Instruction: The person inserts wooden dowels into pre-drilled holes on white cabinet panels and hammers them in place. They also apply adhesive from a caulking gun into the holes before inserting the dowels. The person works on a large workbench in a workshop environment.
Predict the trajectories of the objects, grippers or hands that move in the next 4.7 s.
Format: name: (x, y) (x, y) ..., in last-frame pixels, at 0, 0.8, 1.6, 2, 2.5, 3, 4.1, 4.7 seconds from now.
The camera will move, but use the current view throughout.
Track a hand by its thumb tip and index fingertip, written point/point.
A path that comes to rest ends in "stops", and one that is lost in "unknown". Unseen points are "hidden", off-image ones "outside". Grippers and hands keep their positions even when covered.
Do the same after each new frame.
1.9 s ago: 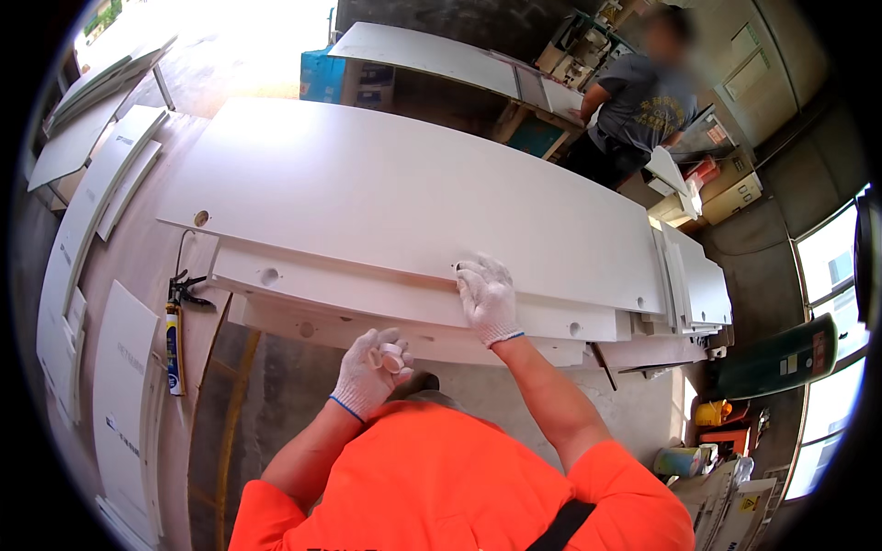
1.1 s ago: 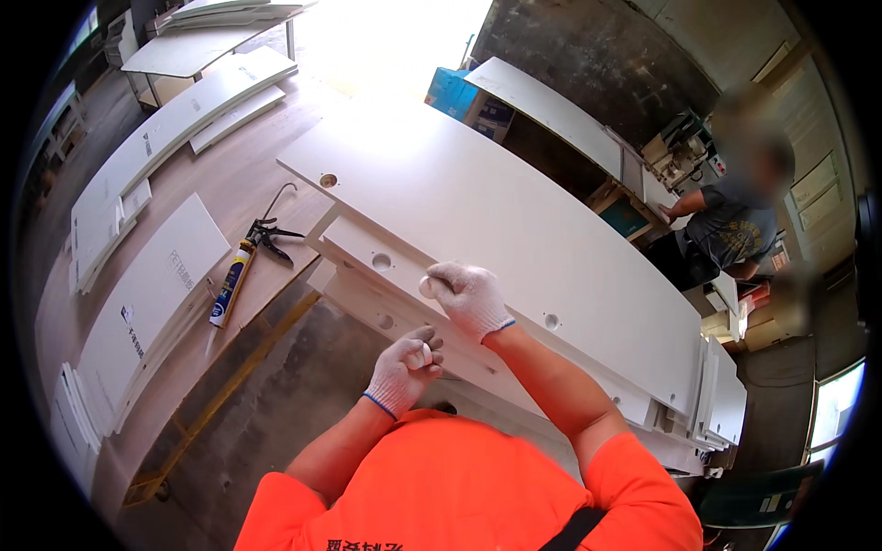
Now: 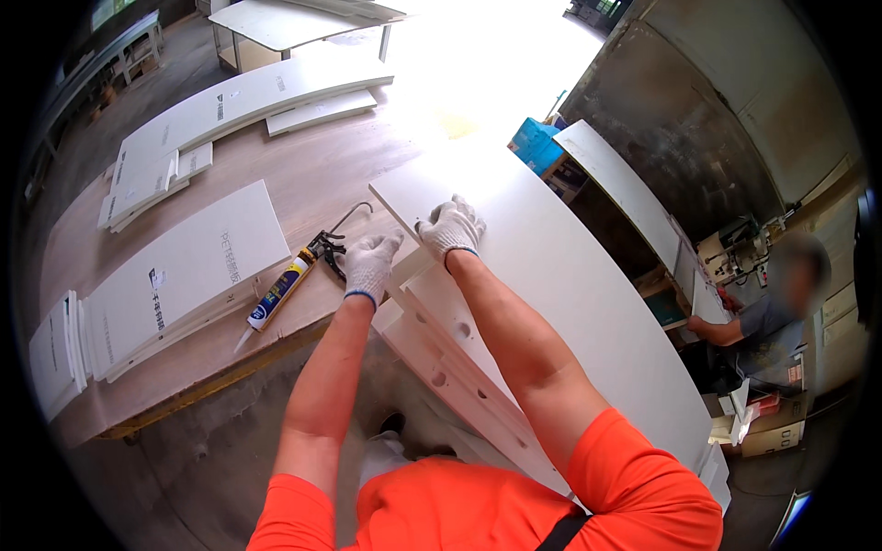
wooden-handled hammer: (607, 533) (607, 533) (607, 533) (607, 533) (607, 533) (605, 523) (661, 508) (662, 513)
left hand: (397, 231)/(395, 242) (397, 217)/(397, 228) (591, 516)/(605, 504) (539, 512)/(540, 501) (580, 548)/(582, 541) (650, 516)/(667, 510) (651, 487)/(661, 484) (654, 487)/(665, 483)
right hand: (420, 223)/(436, 215) (521, 416)/(512, 392) (642, 501)/(648, 498) (597, 519)/(602, 512) (581, 515)/(584, 512) (610, 525)/(624, 522) (641, 532)/(658, 520) (642, 537)/(657, 527)

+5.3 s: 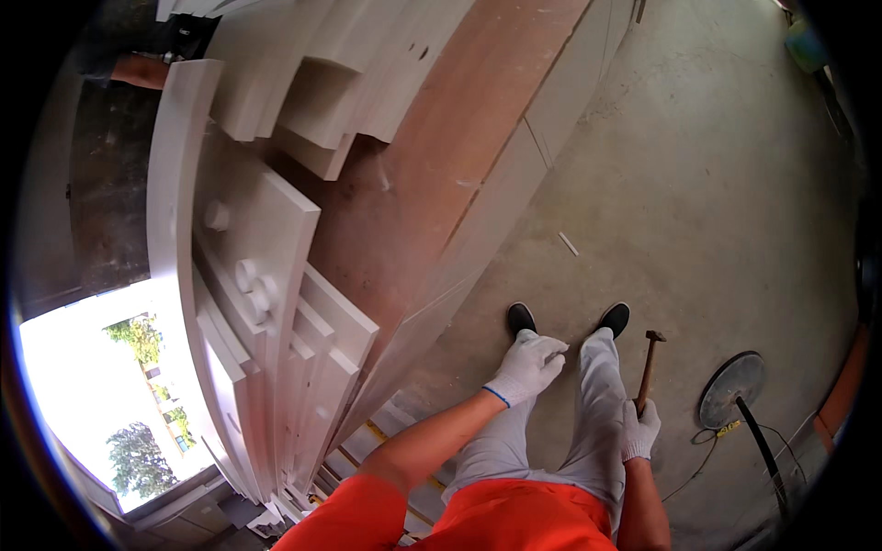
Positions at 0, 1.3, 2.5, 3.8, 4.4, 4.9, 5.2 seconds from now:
wooden-handled hammer: (646, 375) (622, 363) (73, 280) (94, 298) (99, 280) (101, 324) (85, 331)
small white plastic strip: (568, 244) (564, 357) (296, 177) (282, 204) (289, 203) (286, 210) (292, 202)
left hand: (558, 358)/(560, 347) (549, 379)/(554, 366) (235, 225)/(239, 230) (230, 258)/(227, 260) stops
right hand: (629, 401)/(629, 405) (626, 388)/(633, 386) (308, 223)/(248, 172) (327, 228)/(257, 185) (335, 224)/(269, 180) (306, 262)/(253, 208) (296, 272)/(238, 219)

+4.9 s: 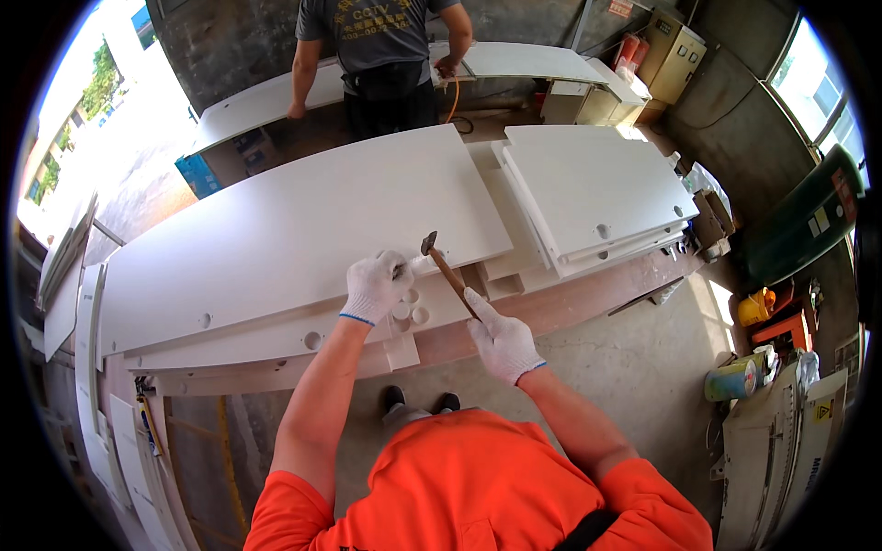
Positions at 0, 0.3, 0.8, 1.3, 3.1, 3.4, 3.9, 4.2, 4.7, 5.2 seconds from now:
wooden-handled hammer: (451, 274) (454, 270) (454, 269) (417, 287) (222, 317) (225, 327) (219, 320) (216, 317) (214, 325) (197, 340)
small white plastic strip: (415, 262) (420, 262) (403, 254) (275, 310) (206, 319) (205, 321) (207, 318) (203, 320) (196, 321) (162, 353)
left hand: (406, 269)/(400, 268) (403, 267)/(399, 266) (394, 264)/(390, 261) (267, 322)/(265, 317) (204, 325)/(202, 328) (203, 323)/(202, 328) (207, 324)/(205, 326) (201, 322)/(200, 326) (196, 325)/(195, 325) (160, 355)/(161, 354)
right hand: (473, 326)/(472, 288) (474, 328)/(474, 291) (474, 327)/(474, 288) (423, 335)/(426, 305) (249, 359)/(230, 325) (251, 362)/(235, 328) (243, 357)/(229, 323) (241, 360)/(223, 326) (240, 364)/(223, 329) (217, 365)/(204, 334)

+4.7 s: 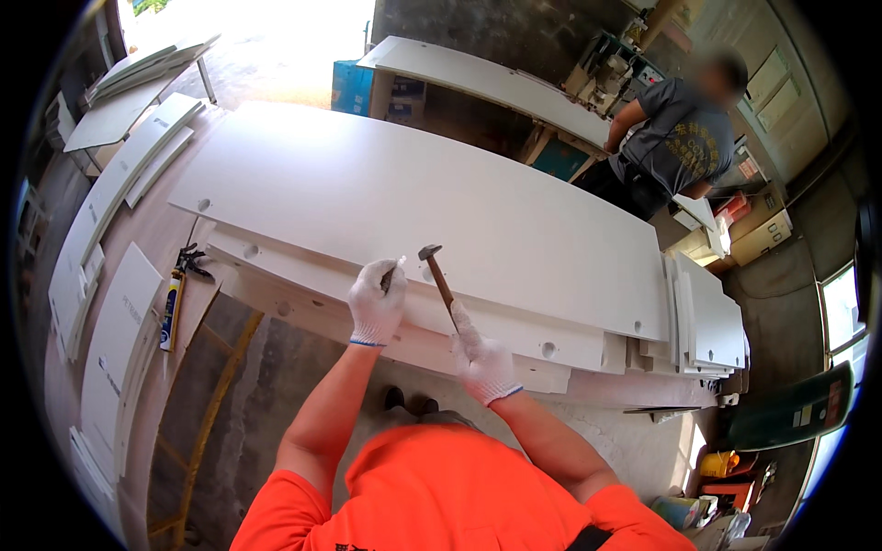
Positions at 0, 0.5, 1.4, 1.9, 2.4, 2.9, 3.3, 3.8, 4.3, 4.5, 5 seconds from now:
wooden-handled hammer: (442, 287) (390, 284) (228, 209) (229, 204) (222, 206) (224, 209) (216, 200) (208, 198) (208, 204) (216, 209) (456, 316)
small white plastic strip: (400, 263) (296, 263) (220, 207) (220, 212) (214, 210) (209, 208) (208, 207) hidden hidden hidden hidden
long white cabinet panel with holes: (444, 201) (444, 201) (444, 201) (444, 201) (444, 201) (444, 201) (444, 201) (444, 201) (444, 201) (444, 201) (454, 220)
left hand: (397, 268)/(393, 267) (292, 265)/(291, 263) (220, 209)/(218, 213) (220, 210)/(219, 214) (204, 207)/(204, 212) (206, 206)/(207, 207) (207, 204)/(208, 205) (203, 208)/(203, 207) (199, 221)/(202, 218) (203, 211)/(211, 218) (191, 221)/(204, 222)
right hand: (454, 340)/(459, 298) (411, 326)/(408, 285) (247, 242)/(240, 213) (243, 248)/(240, 216) (242, 246)/(232, 212) (240, 242)/(235, 211) (229, 240)/(226, 208) (226, 243)/(217, 208) (225, 244)/(221, 211) (233, 245)/(234, 217) (443, 332)/(453, 348)

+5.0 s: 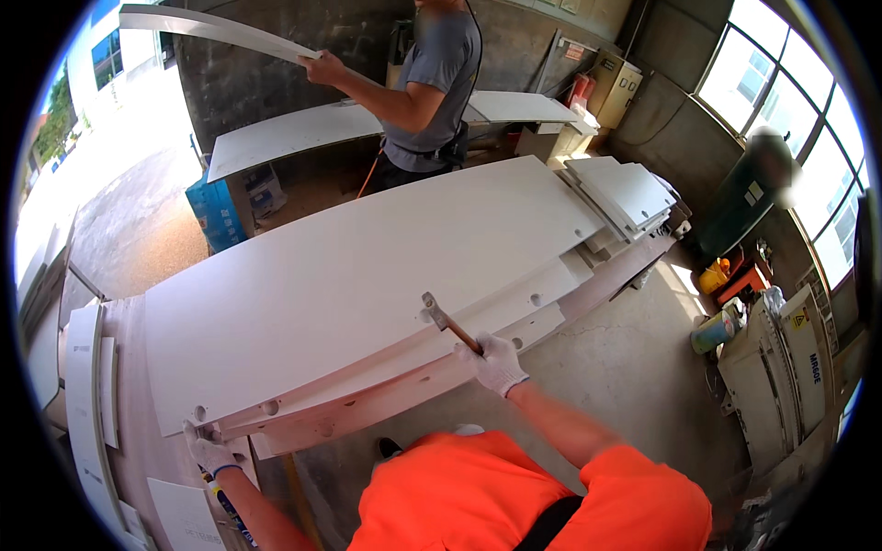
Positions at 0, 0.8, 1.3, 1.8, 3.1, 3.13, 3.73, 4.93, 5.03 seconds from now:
wooden-handled hammer: (458, 329) (562, 229) (609, 286) (587, 294) (610, 254) (608, 251) (598, 244) (594, 243) (590, 252)
small white plastic strip: hidden hidden hidden (384, 347) (562, 237) (562, 237) (563, 238) (558, 242) (557, 242)
long white cabinet panel with holes: (386, 262) (386, 259) (416, 328) stops
left hand: (184, 419)/(193, 411) (182, 393)/(191, 400) (204, 451)/(193, 444) (391, 352)/(386, 346) (565, 237)/(561, 237) (565, 237)/(560, 238) (567, 238)/(561, 239) (559, 243)/(554, 243) (559, 242)/(553, 243)
right hand: (459, 347)/(473, 352) (568, 248)/(574, 249) (593, 304)/(588, 312) (584, 320)/(583, 322) (622, 284)/(619, 265) (621, 282)/(618, 263) (612, 275)/(609, 254) (608, 279)/(604, 257) (606, 280)/(601, 258)

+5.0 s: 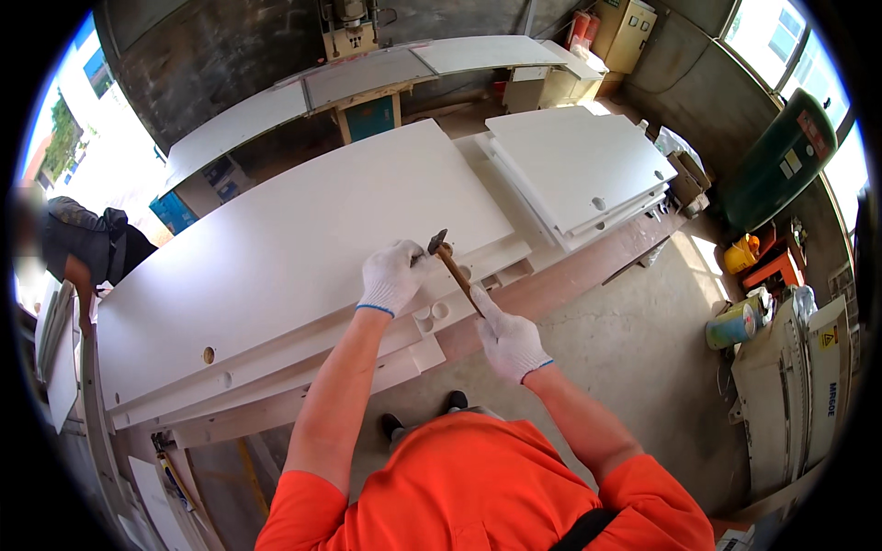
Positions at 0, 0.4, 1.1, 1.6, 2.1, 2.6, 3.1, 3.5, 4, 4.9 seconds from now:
wooden-handled hammer: (459, 277) (465, 261) (359, 303) (253, 348) (244, 355) (248, 355) (232, 362) (223, 357) (237, 360) (145, 394)
small white plastic strip: (420, 256) (402, 240) (223, 350) (227, 344) (226, 346) (214, 353) (216, 350) (213, 351) (196, 366) (125, 396)
left hand: (420, 257)/(417, 257) (406, 241)/(404, 242) (224, 354)/(225, 352) (224, 349)/(224, 350) (223, 350)/(223, 351) (210, 357)/(210, 357) (212, 354)/(211, 355) (211, 355)/(210, 357) (196, 370)/(195, 368) (125, 398)/(125, 400)
right hand: (483, 324)/(481, 287) (481, 322)/(481, 282) (389, 347)/(378, 308) (284, 392)/(272, 359) (281, 396)/(262, 367) (282, 396)/(268, 363) (267, 398)/(250, 367) (256, 401)/(235, 369) (268, 401)/(252, 365) (158, 410)/(158, 392)

